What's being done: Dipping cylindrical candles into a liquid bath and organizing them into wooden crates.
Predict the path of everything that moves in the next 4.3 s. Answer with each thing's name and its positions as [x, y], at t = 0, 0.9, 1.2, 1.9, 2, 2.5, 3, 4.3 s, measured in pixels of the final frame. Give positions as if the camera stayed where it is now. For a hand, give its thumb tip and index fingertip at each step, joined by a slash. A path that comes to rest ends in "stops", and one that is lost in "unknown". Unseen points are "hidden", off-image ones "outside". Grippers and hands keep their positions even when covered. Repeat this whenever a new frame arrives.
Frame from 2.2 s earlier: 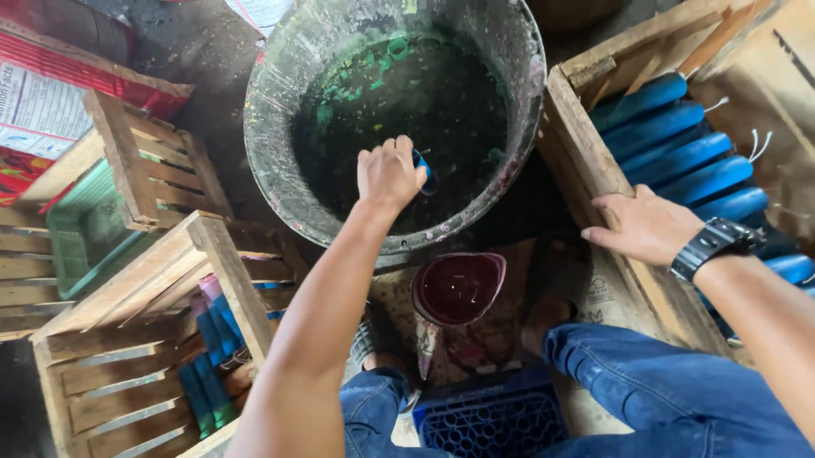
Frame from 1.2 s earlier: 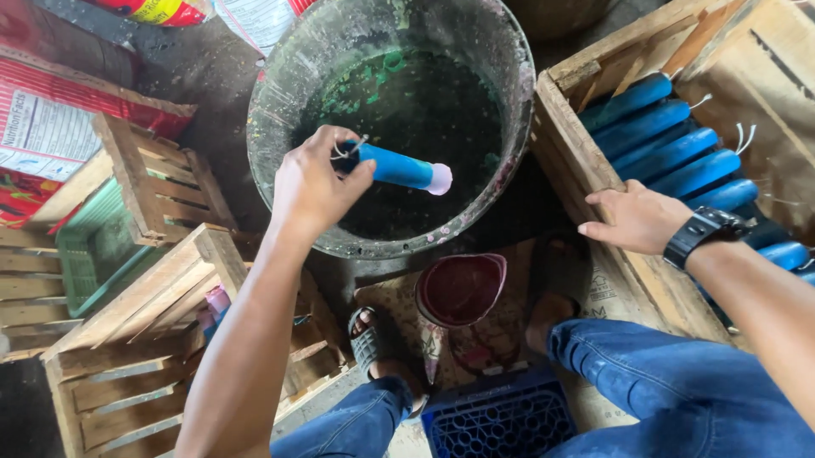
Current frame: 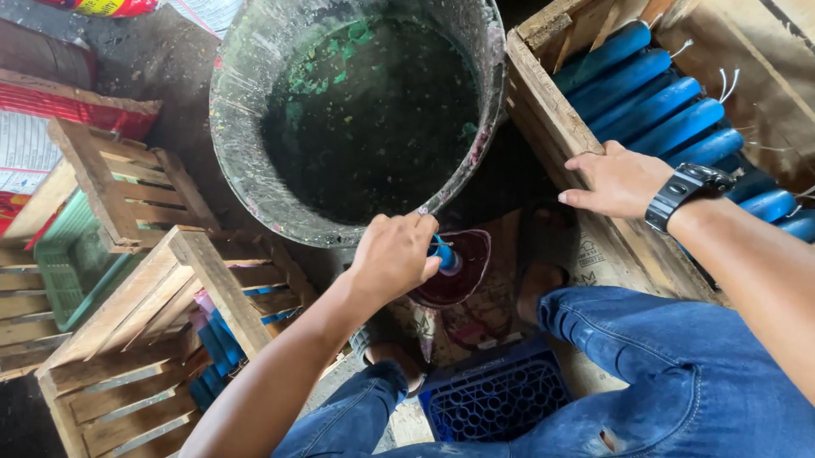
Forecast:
blue candle mold with pink tip: [443, 256] [429, 248] [375, 166] [394, 152] [390, 162] [357, 144] [434, 234] [436, 248]
left hand: [440, 263]/[425, 235] [419, 254]/[403, 232] [358, 166]/[337, 138] [380, 153]/[376, 145] [377, 153]/[368, 140] [325, 138]/[310, 124] [422, 236]/[413, 207] [421, 248]/[412, 228]

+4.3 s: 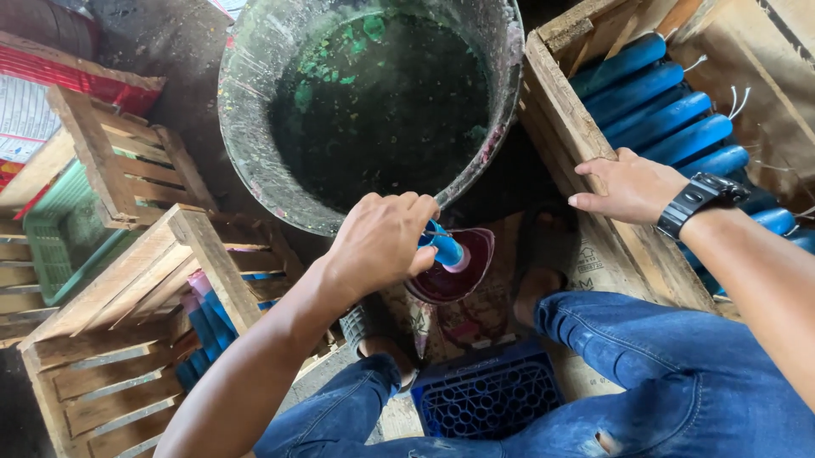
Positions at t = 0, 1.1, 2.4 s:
blue candle mold with pink tip: [444, 248] [395, 161] [337, 125]
left hand: [429, 247]/[422, 226] [388, 153]/[375, 133] [329, 132]/[304, 100]
right hand: [570, 198]/[575, 167] [563, 202]/[569, 172] [507, 171]/[509, 166]

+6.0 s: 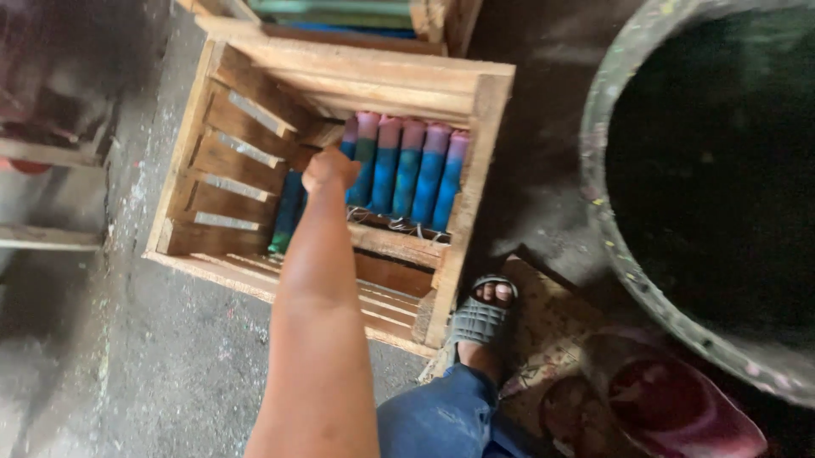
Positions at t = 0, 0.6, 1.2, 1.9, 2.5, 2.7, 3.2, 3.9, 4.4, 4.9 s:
blue candle mold with pink tip: [348, 146] hidden hidden hidden [366, 186] stops
left hand: [357, 164]/[335, 161] [583, 312]/[580, 306] [518, 345]/[541, 321] outside outside outside unknown

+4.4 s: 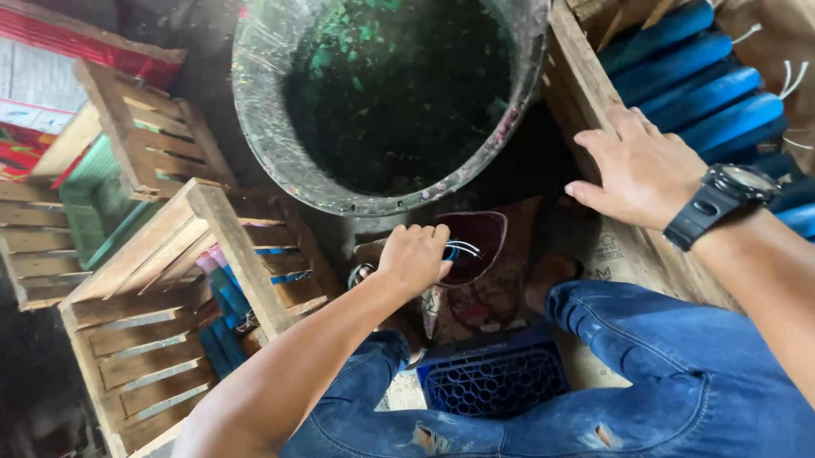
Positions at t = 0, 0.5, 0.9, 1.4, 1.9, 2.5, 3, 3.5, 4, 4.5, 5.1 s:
blue candle mold with long white wicks: [447, 252] [443, 235] [443, 240] [443, 235] [392, 105] [400, 116] [348, 120] [445, 238] [454, 243] [454, 239] [450, 247]
left hand: [450, 265]/[436, 242] [428, 251]/[416, 220] [431, 259]/[413, 217] [423, 250]/[422, 203] [380, 105]/[366, 78] [389, 114]/[371, 99] [292, 121]/[290, 123] [424, 238]/[422, 205] [456, 257]/[449, 226] [436, 248]/[429, 212] [432, 259]/[427, 222]
right hand: [571, 190]/[581, 136] [572, 196]/[580, 144] stops

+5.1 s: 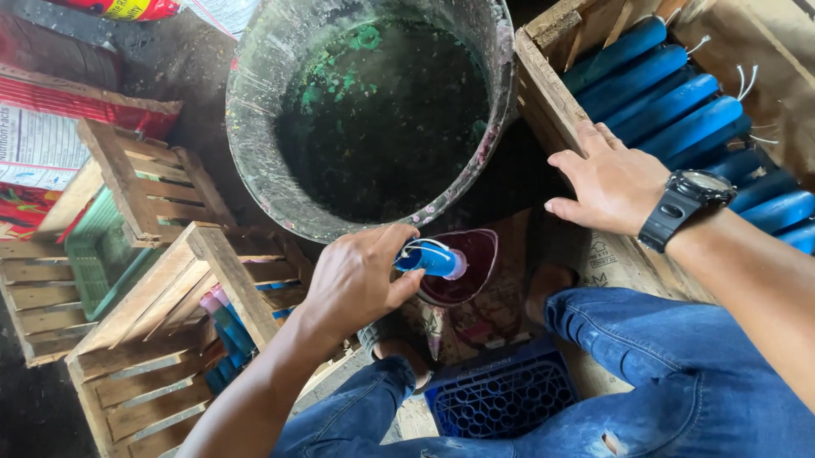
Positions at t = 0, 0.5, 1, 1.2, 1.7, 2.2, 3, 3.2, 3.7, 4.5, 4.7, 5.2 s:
blue candle mold with long white wicks: [432, 260] [373, 150] [391, 160] [379, 157] [347, 143] [445, 258] [443, 259] [438, 256] [434, 262] [368, 167] [384, 155] [386, 171]
left hand: [418, 273]/[411, 239] [361, 150]/[334, 128] [391, 161]/[377, 152] [362, 150]/[348, 141] [297, 141]/[290, 132] [440, 267]/[429, 242] [436, 264]/[428, 236] [433, 264]/[420, 228] [428, 277]/[419, 230] [349, 165]/[320, 144] [374, 154]/[357, 136] [376, 165]/[361, 155]

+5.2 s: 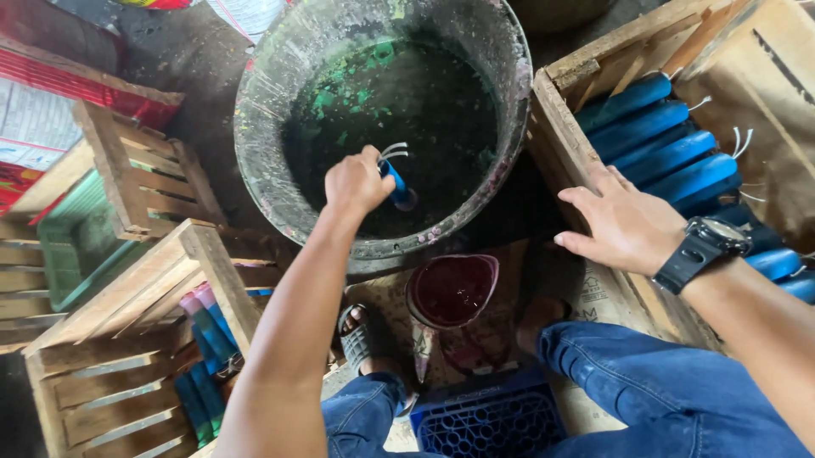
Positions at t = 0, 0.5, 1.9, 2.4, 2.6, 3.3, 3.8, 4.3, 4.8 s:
blue candle mold with long white wicks: [396, 184] [373, 172] [455, 278] [453, 273] [452, 275] [398, 180] [400, 186] [383, 158] [428, 185]
left hand: [388, 178]/[373, 167] [354, 166]/[336, 139] [447, 292]/[444, 265] [438, 284]/[428, 253] [438, 286]/[428, 255] [377, 184]/[355, 149] [397, 188]/[384, 173] [359, 152]/[341, 141] [433, 220]/[427, 194]
right hand: [561, 241]/[562, 192] [560, 240]/[563, 194] [562, 238]/[566, 198] [561, 239]/[564, 191] [561, 240]/[564, 191] [559, 241]/[562, 191] [560, 242]/[560, 192] [557, 240]/[560, 190] [474, 188]/[459, 208]

